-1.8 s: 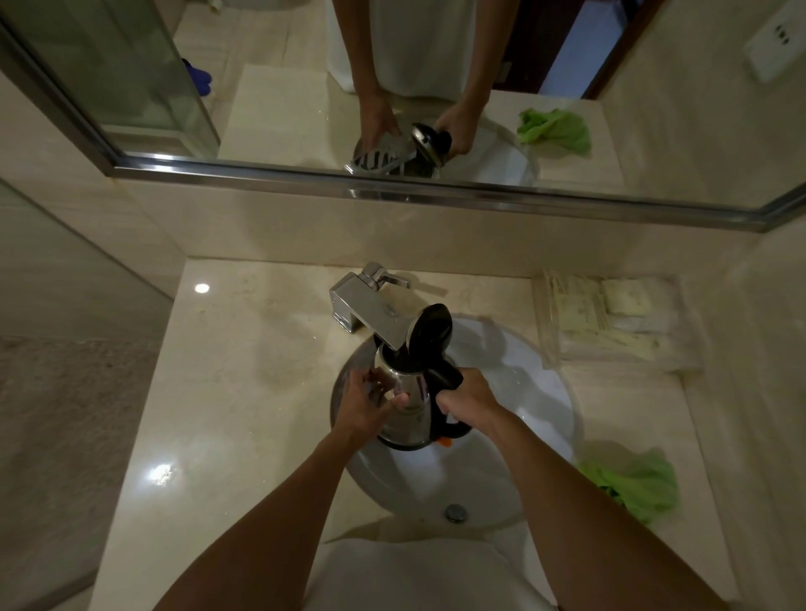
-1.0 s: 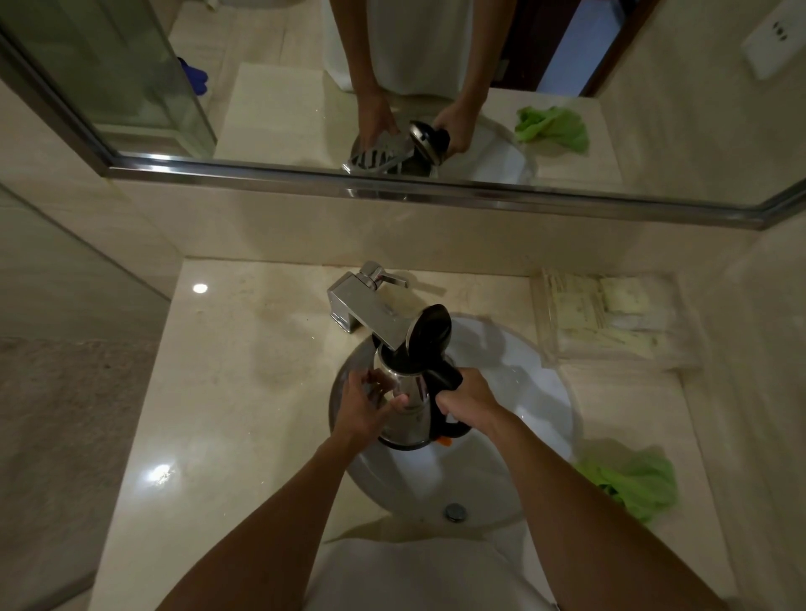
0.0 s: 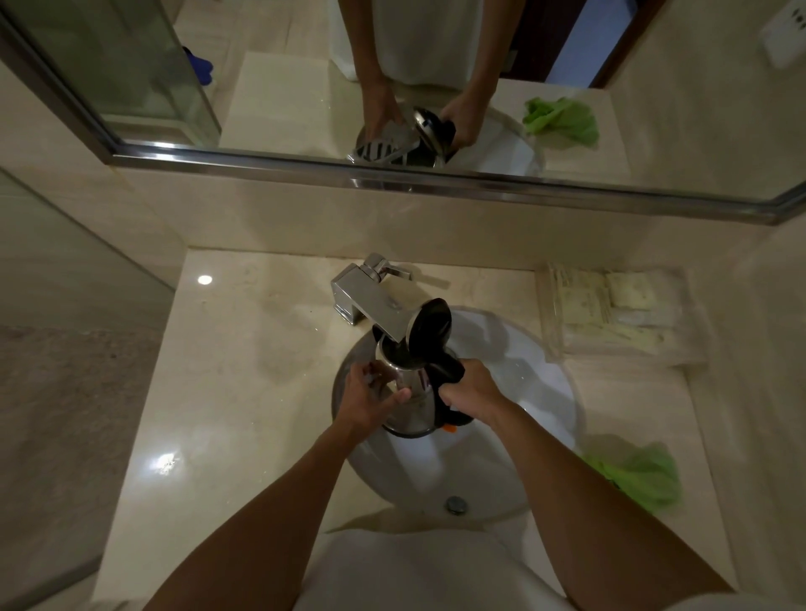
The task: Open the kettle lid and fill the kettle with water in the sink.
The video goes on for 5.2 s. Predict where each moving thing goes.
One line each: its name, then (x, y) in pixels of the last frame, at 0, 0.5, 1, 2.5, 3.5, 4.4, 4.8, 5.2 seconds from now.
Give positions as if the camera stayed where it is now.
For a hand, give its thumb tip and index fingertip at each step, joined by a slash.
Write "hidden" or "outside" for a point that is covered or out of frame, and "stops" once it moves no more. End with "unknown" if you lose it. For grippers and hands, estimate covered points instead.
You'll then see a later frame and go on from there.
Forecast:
left hand: (408, 394)/(380, 367) (420, 388)/(395, 351) (416, 383)/(396, 350) (414, 384)/(389, 355) stops
right hand: (445, 399)/(442, 384) (448, 389)/(443, 376) (446, 380)/(441, 371) (449, 389)/(443, 377) (446, 388)/(442, 379) (452, 392)/(447, 385) stops

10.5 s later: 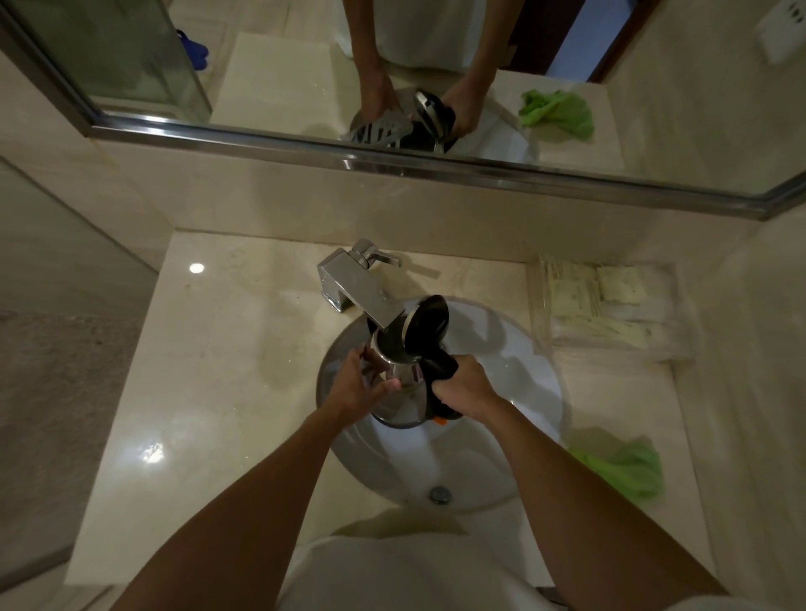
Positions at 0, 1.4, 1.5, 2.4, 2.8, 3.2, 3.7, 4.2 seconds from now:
left hand: (399, 384)/(373, 348) (401, 387)/(383, 354) (400, 387)/(383, 354) (400, 382)/(369, 341) (397, 381)/(368, 342) (399, 382)/(368, 342) (402, 392)/(376, 344) (393, 388)/(389, 321)

